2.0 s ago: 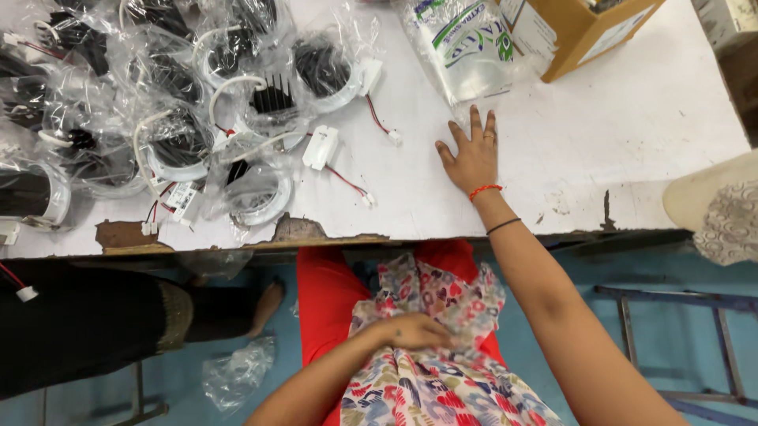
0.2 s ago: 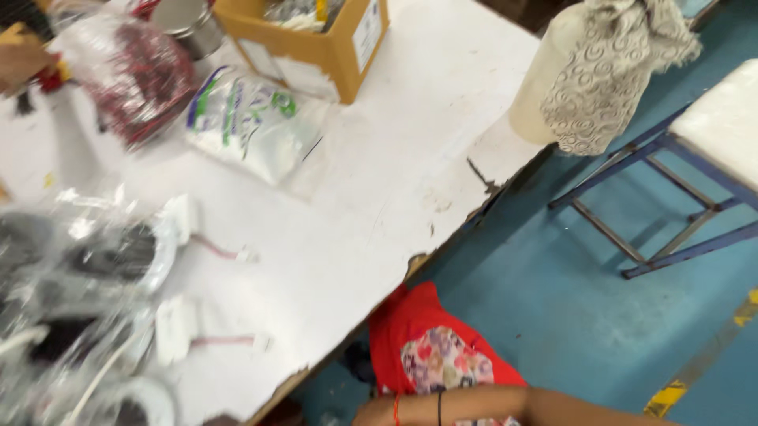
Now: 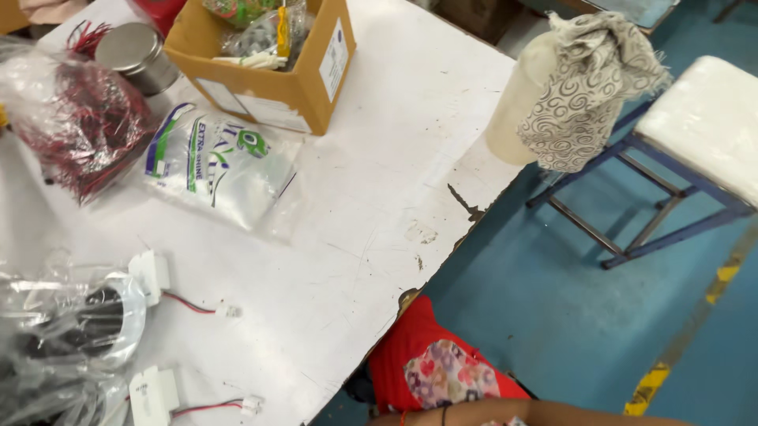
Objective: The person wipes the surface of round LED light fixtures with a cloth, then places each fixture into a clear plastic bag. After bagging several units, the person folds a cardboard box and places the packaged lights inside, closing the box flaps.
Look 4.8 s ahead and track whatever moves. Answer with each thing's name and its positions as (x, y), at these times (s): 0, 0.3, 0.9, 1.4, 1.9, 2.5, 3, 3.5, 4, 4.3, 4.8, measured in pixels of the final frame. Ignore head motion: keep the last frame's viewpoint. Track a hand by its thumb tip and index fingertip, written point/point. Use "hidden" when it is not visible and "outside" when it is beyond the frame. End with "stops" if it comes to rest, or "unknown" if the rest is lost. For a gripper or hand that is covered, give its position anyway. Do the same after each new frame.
left hand: (421, 417)/(417, 402) (402, 412)/(397, 397) outside outside outside outside outside outside outside outside outside
right hand: outside outside (311, 405)/(291, 401) (229, 231)/(246, 228) (234, 234)/(246, 231) (234, 234)/(246, 231) (233, 235)/(245, 232) (236, 230)/(247, 226) (238, 230)/(249, 226) (243, 232)/(253, 226) (273, 247)/(276, 243)

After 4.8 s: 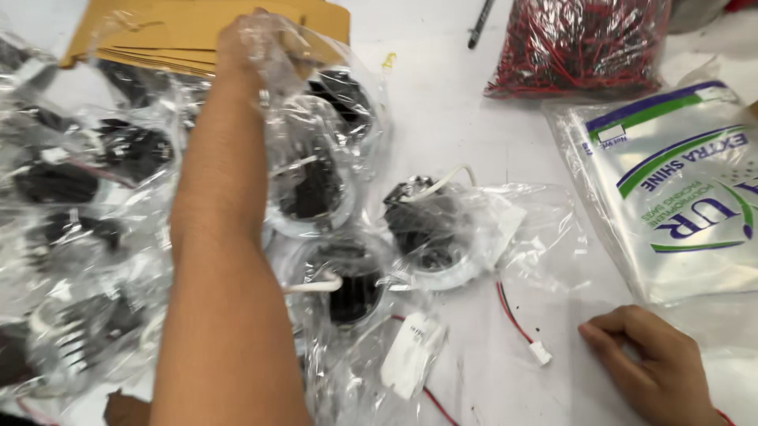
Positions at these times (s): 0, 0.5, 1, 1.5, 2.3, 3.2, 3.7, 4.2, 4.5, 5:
brown folding cardboard box: (195, 26) (208, 31) (304, 48) outside (673, 425) outside outside outside outside outside
right hand: (590, 336)/(595, 333) (576, 368)/(584, 363) (579, 367)/(585, 362) outside/(685, 291) outside unknown

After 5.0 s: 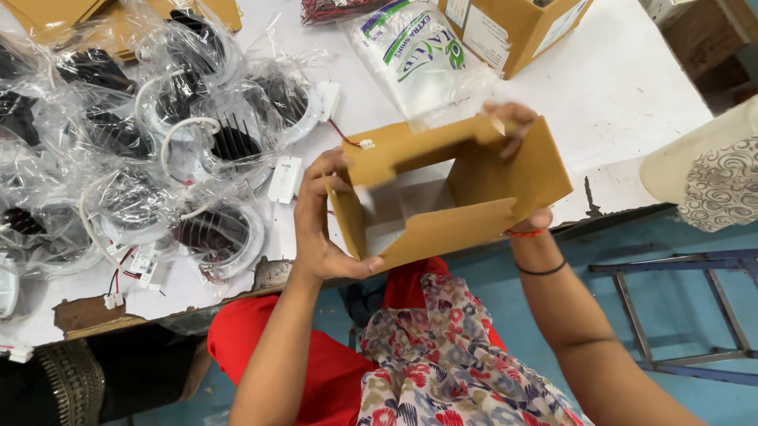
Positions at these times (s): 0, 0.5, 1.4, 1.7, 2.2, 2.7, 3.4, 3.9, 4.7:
brown folding cardboard box: (444, 195) (417, 212) (409, 205) (410, 208) (407, 201) (405, 203) (439, 172) (407, 165) (452, 159)
left hand: (381, 256)/(346, 189) (380, 207)/(357, 219) (410, 187)/(393, 193) (414, 238)/(390, 208) (417, 270)/(397, 225) (420, 273)/(400, 224) (357, 207)/(341, 168) (369, 202)/(359, 166) (408, 223)/(392, 180)
right hand: (543, 229)/(503, 144) (483, 180)/(469, 187) (432, 217)/(440, 194) (454, 232)/(444, 228) (441, 204)/(461, 161) (435, 209)/(459, 145) (585, 233)/(534, 218) (481, 175)/(482, 161) (441, 188)/(447, 187)

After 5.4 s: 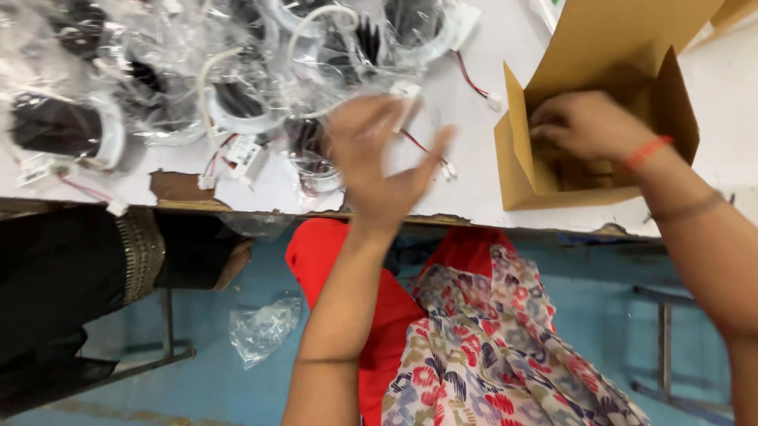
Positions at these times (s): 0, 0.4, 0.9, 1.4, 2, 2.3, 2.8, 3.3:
brown folding cardboard box: (592, 124) (645, 112) stops
bagged round LED light with white driver: (317, 151) (331, 153) (348, 229) (609, 122) (554, 119) (646, 90) (678, 108) (626, 124)
left hand: (449, 133)/(399, 101) (365, 127)/(343, 109) (276, 203)/(260, 199) (531, 109)/(510, 112) (601, 102)/(569, 113) (728, 49)/(713, 29) outside (613, 113)/(628, 88)
right hand: (539, 130)/(537, 118) (443, 207)/(449, 186) (436, 160)/(381, 129) outside/(743, 164) (597, 153)/(638, 118) (676, 160)/(696, 110) (704, 161)/(723, 139) outside/(748, 118)

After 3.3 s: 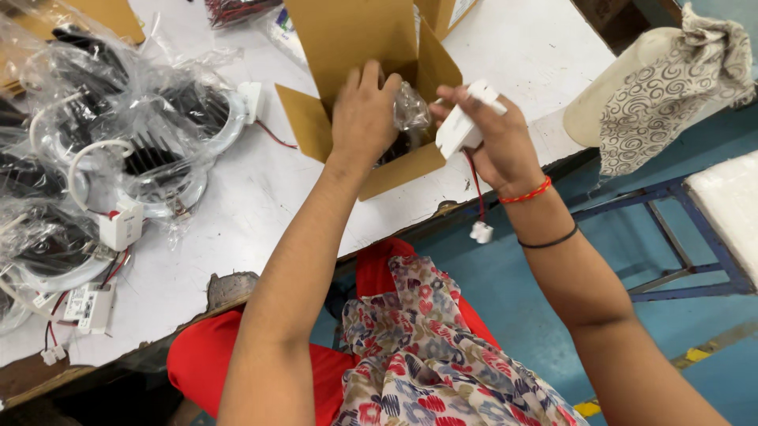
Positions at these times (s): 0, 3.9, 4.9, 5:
bagged round LED light with white driver: (397, 124) (365, 106) (386, 143) (385, 143)
left hand: (395, 117)/(393, 95) (356, 203)/(275, 165) (57, 310)/outside (142, 290)/(91, 283)
right hand: (465, 98)/(457, 89) outside (431, 147)/(428, 142) (429, 146)/(424, 139)

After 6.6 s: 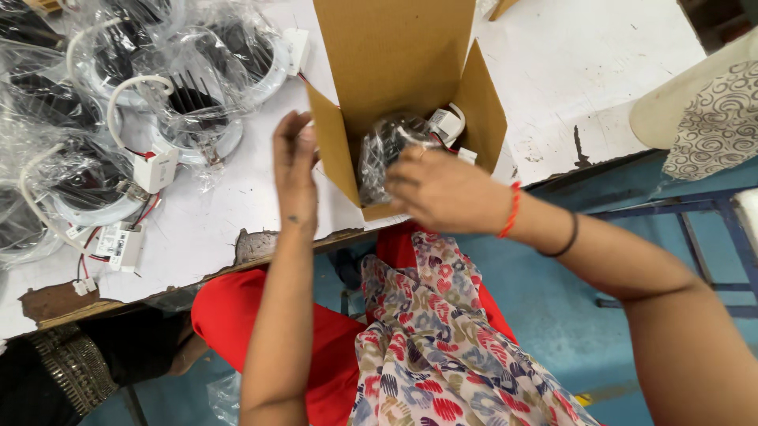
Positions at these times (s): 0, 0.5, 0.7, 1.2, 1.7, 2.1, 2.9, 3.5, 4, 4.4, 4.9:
brown folding cardboard box: (403, 124) (414, 123) (415, 126) (420, 123) (414, 117) (425, 136) (415, 164) (403, 149) (402, 148) (407, 131) (406, 115)
bagged round LED light with white driver: (397, 154) (431, 152) (431, 152) (436, 131) (440, 135) hidden hidden hidden hidden hidden hidden
left hand: (309, 134)/(293, 112) (407, 131)/(354, 91) (406, 131)/(351, 89) (451, 179)/(464, 148) (459, 201)/(459, 179) (442, 204)/(422, 193) (404, 230)/(401, 192) (391, 193)/(404, 128) (371, 198)/(372, 174) (382, 191)/(349, 154) (382, 189)/(366, 168)
right hand: (391, 217)/(384, 181) (473, 204)/(450, 183) (468, 196)/(466, 172) (448, 218)/(467, 203) (467, 103)/(471, 47) (473, 109)/(470, 85) (476, 231)/(460, 197) (453, 182)/(431, 147) (464, 175)/(459, 162) (445, 169)/(446, 157) (435, 160)/(439, 141)

